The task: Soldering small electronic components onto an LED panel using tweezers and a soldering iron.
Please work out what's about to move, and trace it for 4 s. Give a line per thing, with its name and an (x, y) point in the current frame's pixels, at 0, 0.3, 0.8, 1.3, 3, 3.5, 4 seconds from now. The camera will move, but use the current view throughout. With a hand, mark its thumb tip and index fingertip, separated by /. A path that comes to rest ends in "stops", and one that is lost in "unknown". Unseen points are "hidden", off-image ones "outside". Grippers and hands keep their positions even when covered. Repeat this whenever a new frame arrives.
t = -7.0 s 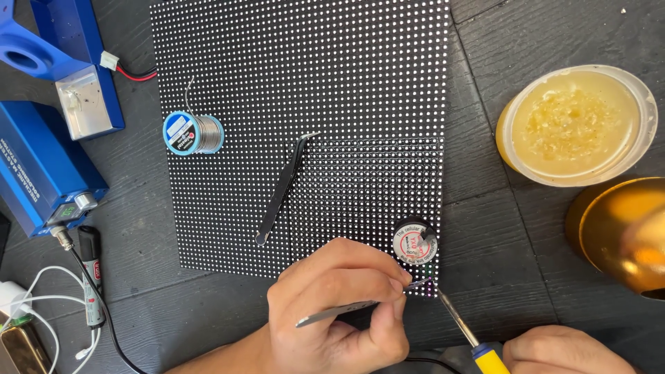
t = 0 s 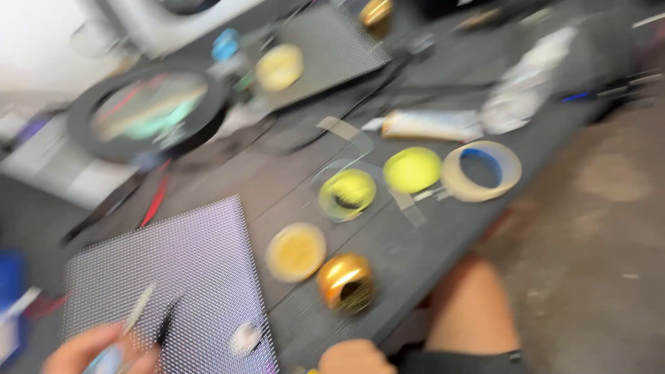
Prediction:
blue solder wire spool: (106, 362) outside outside outside outside outside outside
left hand: (157, 355)/(125, 327) (169, 371)/(164, 364) outside (222, 360)/(216, 359) (226, 344)/(222, 353) (231, 347)/(221, 355) (229, 341)/(219, 354)
right hand: (518, 215)/(494, 188) outside outside outside unknown

